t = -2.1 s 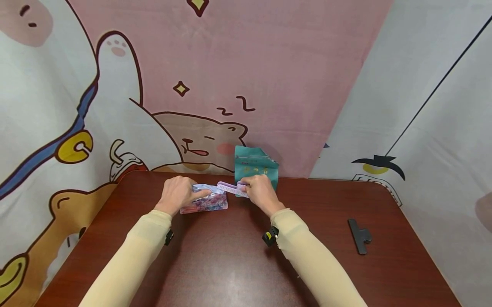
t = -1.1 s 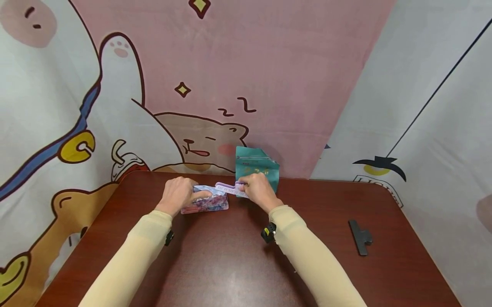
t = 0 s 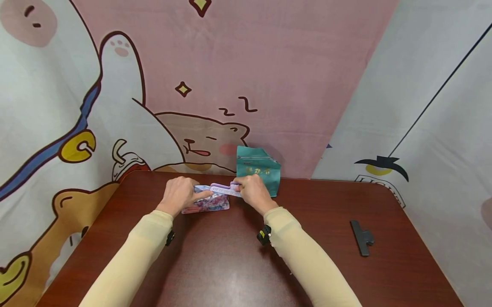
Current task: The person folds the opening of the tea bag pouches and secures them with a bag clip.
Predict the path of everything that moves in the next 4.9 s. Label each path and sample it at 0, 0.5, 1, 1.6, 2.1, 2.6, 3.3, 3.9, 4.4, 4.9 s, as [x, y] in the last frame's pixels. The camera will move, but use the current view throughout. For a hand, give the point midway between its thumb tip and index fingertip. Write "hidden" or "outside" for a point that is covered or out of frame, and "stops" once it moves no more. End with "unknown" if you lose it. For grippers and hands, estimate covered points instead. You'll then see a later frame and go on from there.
lilac bag clip: [226, 189] [225, 189] [222, 188] [220, 188] [219, 188] [216, 188] [215, 188] [212, 188] stops
right hand: [239, 184] [237, 184] [235, 184] [232, 184] [231, 184] [229, 185] [228, 184] [226, 185] stops

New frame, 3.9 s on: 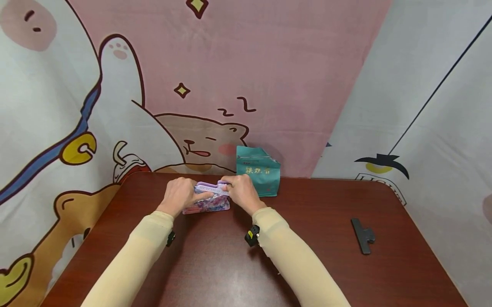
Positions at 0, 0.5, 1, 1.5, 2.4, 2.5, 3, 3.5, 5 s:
left hand: [207, 197] [207, 195] [206, 195] [203, 198] [203, 197] [203, 197] [202, 197] [203, 198] [213, 185]

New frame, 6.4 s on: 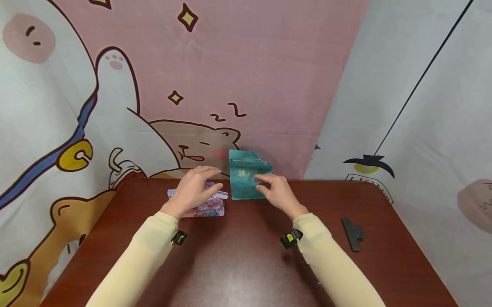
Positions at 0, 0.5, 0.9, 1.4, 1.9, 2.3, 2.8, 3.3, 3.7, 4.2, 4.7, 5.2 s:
left hand: [227, 178] [236, 171] [246, 163] [253, 157] [259, 152] [265, 151] [265, 154] [263, 158] stops
right hand: [260, 182] [268, 176] [276, 170] [279, 167] [279, 165] [279, 163] [278, 162] [273, 161] [270, 163] [270, 167] [273, 165] [273, 170]

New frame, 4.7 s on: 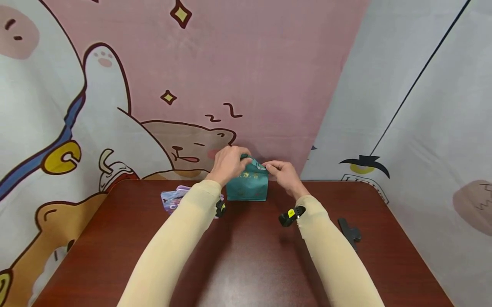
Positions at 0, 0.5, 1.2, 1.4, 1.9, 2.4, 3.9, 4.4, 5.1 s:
left hand: [258, 159] [258, 160] [257, 161] [258, 161] [257, 160] [253, 157] [251, 170] stops

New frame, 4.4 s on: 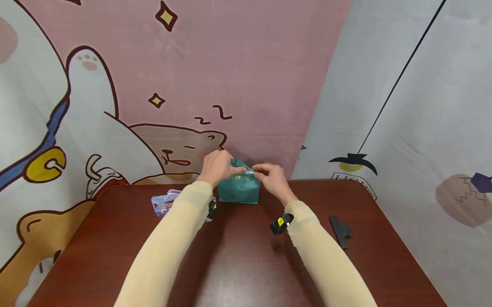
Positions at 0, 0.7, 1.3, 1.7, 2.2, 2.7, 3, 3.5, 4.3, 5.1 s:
right hand: [258, 171] [264, 175] [274, 184] [282, 190] [293, 198] [303, 205] [310, 209] [324, 213] [341, 219] [349, 225]

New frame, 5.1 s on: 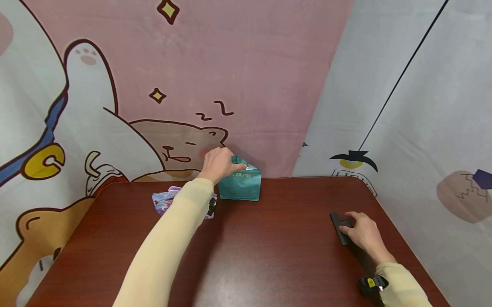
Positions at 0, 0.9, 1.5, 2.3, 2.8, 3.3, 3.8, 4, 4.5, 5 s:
black bag clip: [341, 229] [340, 228] [339, 228] [336, 226] [332, 218] [326, 214] [319, 210] [317, 208] [312, 204] [304, 199]
right hand: [350, 222] [352, 227] [349, 222] [345, 220] [341, 215] [333, 210] [327, 206] [325, 203] [319, 198] [311, 193]

